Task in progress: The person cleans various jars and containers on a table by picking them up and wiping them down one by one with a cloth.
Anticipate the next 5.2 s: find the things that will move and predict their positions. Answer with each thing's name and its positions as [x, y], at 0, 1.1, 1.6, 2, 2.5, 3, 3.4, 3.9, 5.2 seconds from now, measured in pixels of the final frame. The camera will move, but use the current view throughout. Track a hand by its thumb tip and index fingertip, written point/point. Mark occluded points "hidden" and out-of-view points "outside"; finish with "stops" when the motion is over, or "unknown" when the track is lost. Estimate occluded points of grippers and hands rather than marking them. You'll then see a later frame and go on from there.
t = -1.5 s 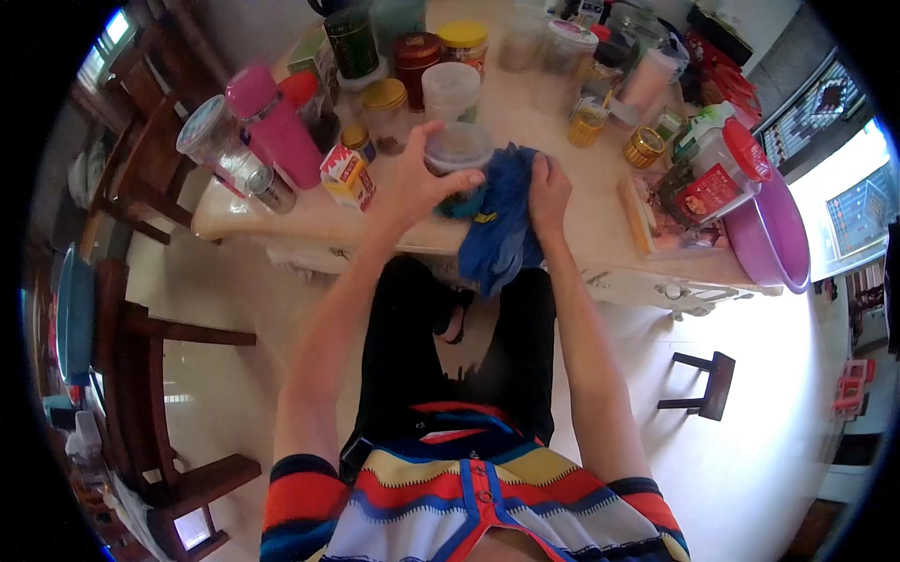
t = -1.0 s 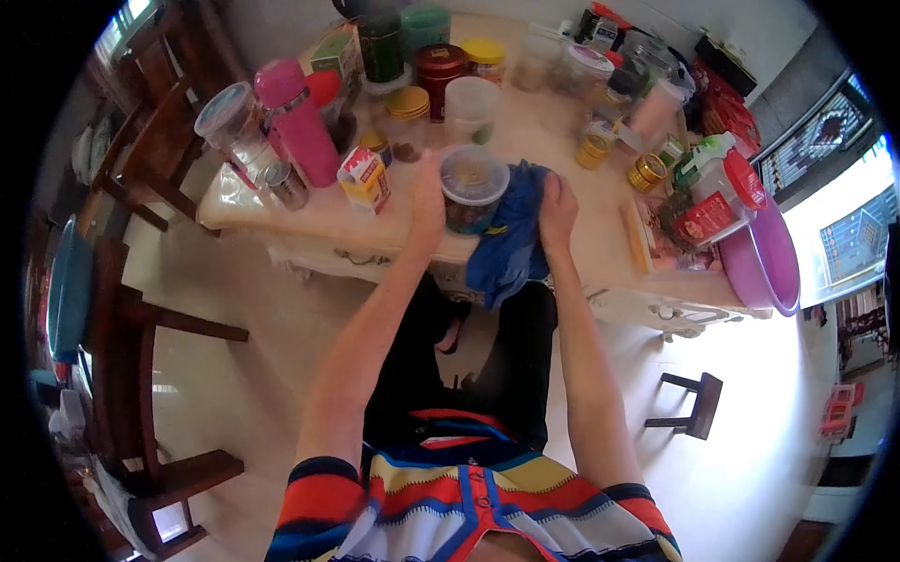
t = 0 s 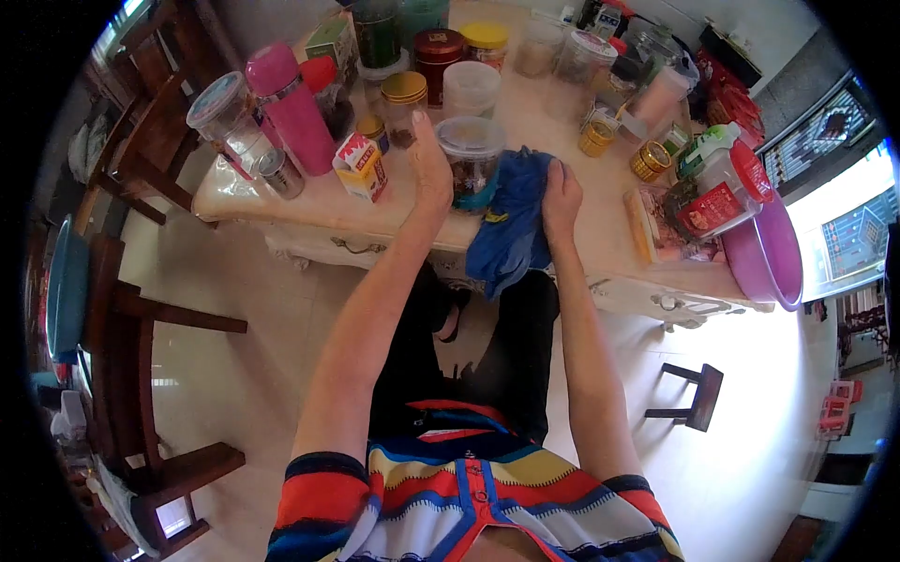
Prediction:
clear plastic jar with gold emblem on lid: [470, 160] hidden hidden [475, 170] [473, 170] [476, 172] [475, 172] [476, 171] [465, 181]
blue cloth: [512, 221] [489, 218] [487, 210] [509, 219] [515, 210] [508, 227] [517, 221] [511, 210] [524, 212]
left hand: [412, 112]/[444, 125] [422, 145]/[451, 145] [418, 143]/[453, 152] [417, 143]/[456, 144] [418, 142]/[457, 142] [423, 137]/[444, 136] [463, 148]/[441, 134] [454, 139]/[464, 129] [434, 172]/[440, 150]
right hand: [555, 159]/[551, 167] [445, 133]/[460, 136] [455, 179]/[460, 151] [522, 151]/[496, 155] [526, 167]/[506, 158] [514, 145]/[492, 156] [515, 150]/[498, 155] [527, 126]/[492, 121] [508, 157]/[487, 172]

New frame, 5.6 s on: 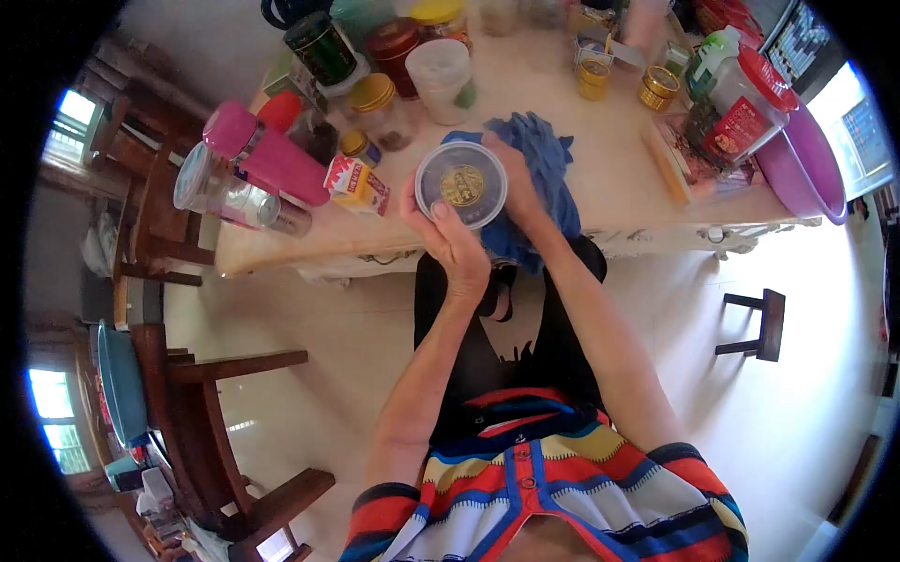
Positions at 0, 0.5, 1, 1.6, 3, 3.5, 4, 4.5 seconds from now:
clear plastic jar with gold emblem on lid: [461, 185] [460, 188] [461, 190] [465, 192] [466, 194] [449, 184] [463, 170] [469, 160]
left hand: [439, 201]/[413, 172] [438, 204]/[409, 176] [439, 207]/[412, 176] [439, 209]/[414, 176] [443, 208]/[415, 175] [415, 190]/[404, 159] [422, 159]/[422, 136] [492, 156]/[428, 116]
right hand: [477, 143]/[472, 150] [476, 143]/[470, 155] [481, 147]/[472, 156] [487, 149]/[479, 158] [490, 147]/[480, 160] [506, 127]/[487, 137] [505, 141]/[492, 136] [504, 153]/[495, 146]

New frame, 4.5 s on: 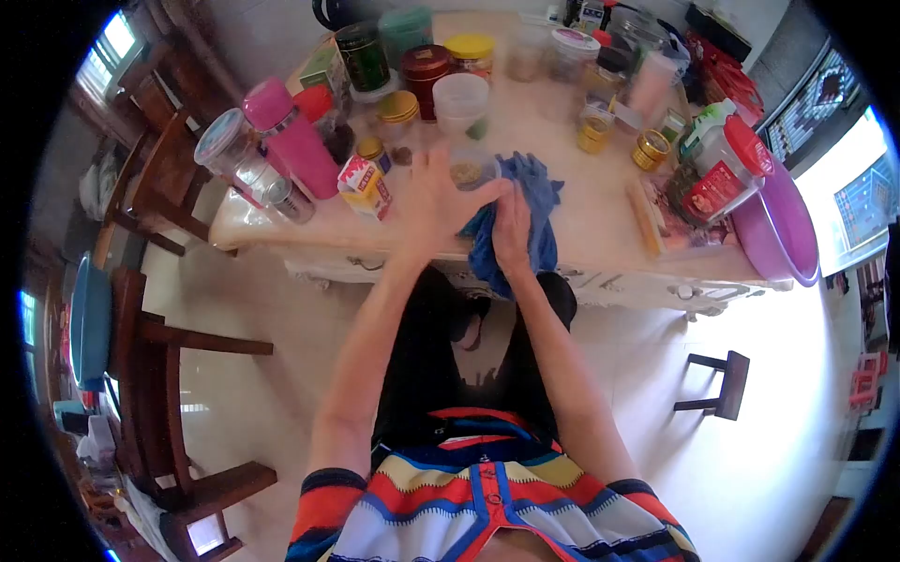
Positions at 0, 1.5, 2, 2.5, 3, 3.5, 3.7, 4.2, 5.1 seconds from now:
clear plastic jar with gold emblem on lid: [470, 183] [424, 211] [435, 208] [424, 220] [417, 228] [417, 229] [437, 232] [435, 242] [435, 227]
left hand: [491, 181]/[443, 137] [415, 207]/[385, 177] [421, 191]/[383, 177] [429, 222]/[389, 196] [401, 229]/[374, 209] [421, 226]/[383, 203] [456, 244]/[409, 201] [442, 243]/[405, 207] [404, 213]/[394, 206]
right hand: [501, 182]/[494, 176] [474, 178]/[475, 180] [511, 173]/[488, 178] [432, 170]/[436, 181] [459, 183]/[453, 190] [434, 212]/[440, 185] [438, 180]/[444, 182] [457, 196]/[457, 196] [478, 197]/[474, 203]

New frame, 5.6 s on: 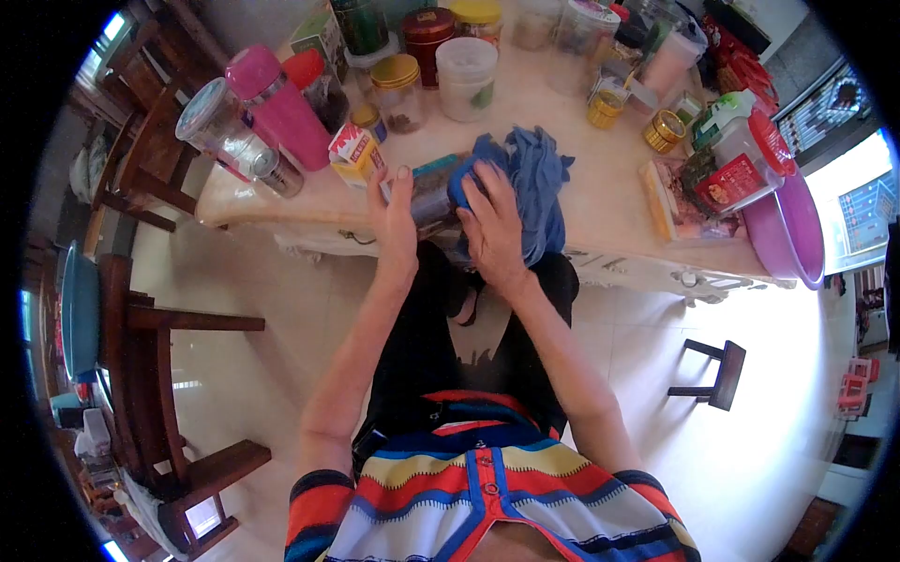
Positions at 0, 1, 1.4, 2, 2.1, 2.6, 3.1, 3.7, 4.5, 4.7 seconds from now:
clear plastic jar with gold emblem on lid: [433, 194] [437, 190] [438, 188] [459, 170] [461, 162] [465, 132] [469, 129] [451, 117] stops
blue cloth: [523, 191] [519, 197] [525, 196] [522, 201] [521, 200] [530, 195] [542, 196] [545, 196] [548, 184] [543, 213]
clear jar with white lid showing a purple fruit: [586, 28] [586, 28] [586, 28] [586, 28] [586, 28] [586, 28] [586, 28] [586, 28] [598, 13] [586, 72]
left hand: [400, 168]/[390, 166] [390, 172]/[395, 170] [387, 163]/[393, 164] [453, 145]/[417, 119] [459, 136]/[423, 106] [501, 118]/[476, 74] [519, 123]/[487, 76] [601, 95]/[573, 55] [631, 42]/outside [633, 113]/[565, 4]
right hand: [461, 209]/[471, 175] [487, 173]/[486, 181] [484, 205]/[501, 201] [509, 165]/[518, 181] [506, 165]/[516, 181] [502, 169]/[512, 183] [524, 139]/[536, 142] [530, 143]/[540, 144] [539, 135]/[550, 144] [540, 140]/[547, 139]

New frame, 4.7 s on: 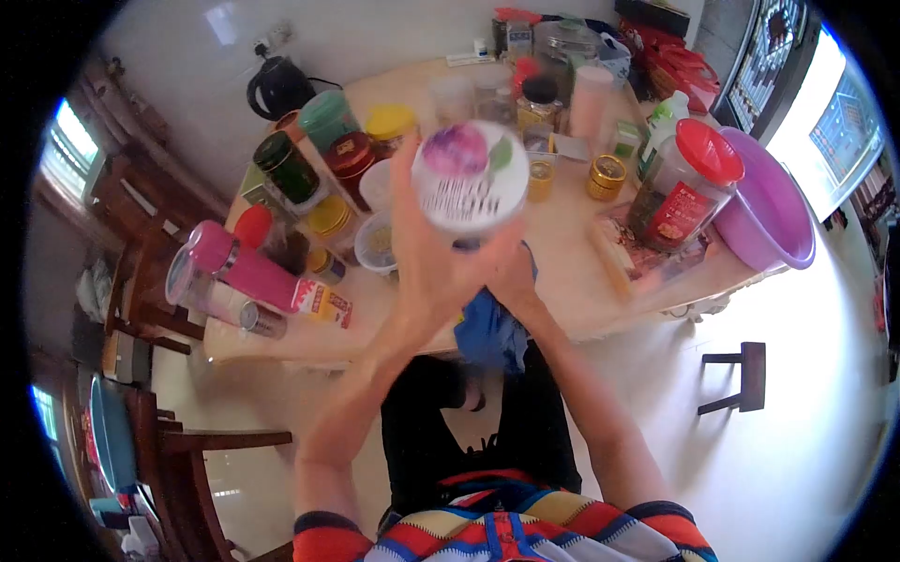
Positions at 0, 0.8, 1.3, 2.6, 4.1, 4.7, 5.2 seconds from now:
blue cloth: [494, 318] [532, 251] [458, 301] [454, 276] [472, 297] [488, 328] [492, 323]
clear jar with white lid showing a purple fruit: [470, 190] [454, 256] hidden [440, 268] [444, 262] [467, 262] [469, 250]
left hand: [518, 226]/[414, 139] [486, 287]/[398, 231] [479, 281]/[439, 241] [462, 280]/[398, 239] [411, 276]/[398, 251] [418, 276]/[402, 237] [418, 253]/[402, 223]
right hand: [471, 249]/[480, 243] [575, 131]/[562, 135] [401, 268]/[412, 223] [406, 203]/[410, 193] [492, 238]/[459, 228] [514, 232]/[478, 230] [509, 250]/[487, 248]

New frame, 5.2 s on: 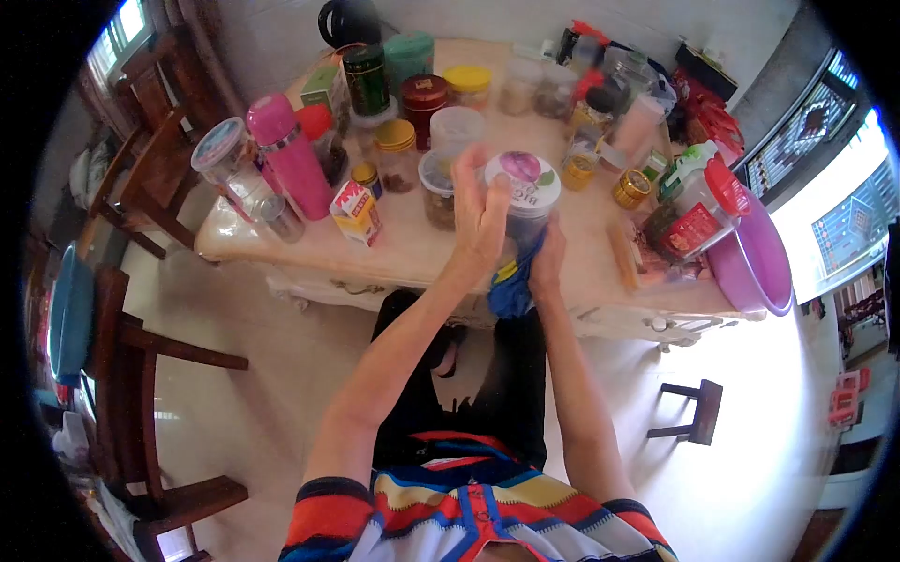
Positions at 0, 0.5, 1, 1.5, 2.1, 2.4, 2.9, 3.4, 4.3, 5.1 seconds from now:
blue cloth: [516, 274] [521, 268] [520, 271] [537, 246] [541, 275] [559, 274] [553, 259] [547, 274] [548, 262] [547, 255]
clear jar with white lid showing a purple fruit: [520, 201] [526, 198] [527, 199] [529, 199] [564, 210] [578, 202] [528, 203] [544, 196] [552, 201] [552, 199]
left hand: [503, 177]/[491, 151] [519, 177]/[498, 156] [510, 172]/[499, 152] [509, 172]/[514, 151] [550, 175]/[559, 155] [560, 161]/[575, 151] [525, 147]/[530, 137] [579, 180]/[561, 161] [552, 180]/[564, 167] [547, 179]/[558, 159]
right hand: [552, 212]/[529, 208] [565, 200]/[540, 195] [563, 196]/[531, 190] [584, 166]/[550, 161] [590, 218]/[566, 214] [599, 224]/[583, 221] [571, 211]/[553, 202] [564, 222]/[548, 213] [572, 218]/[551, 210] [565, 229]/[551, 218]

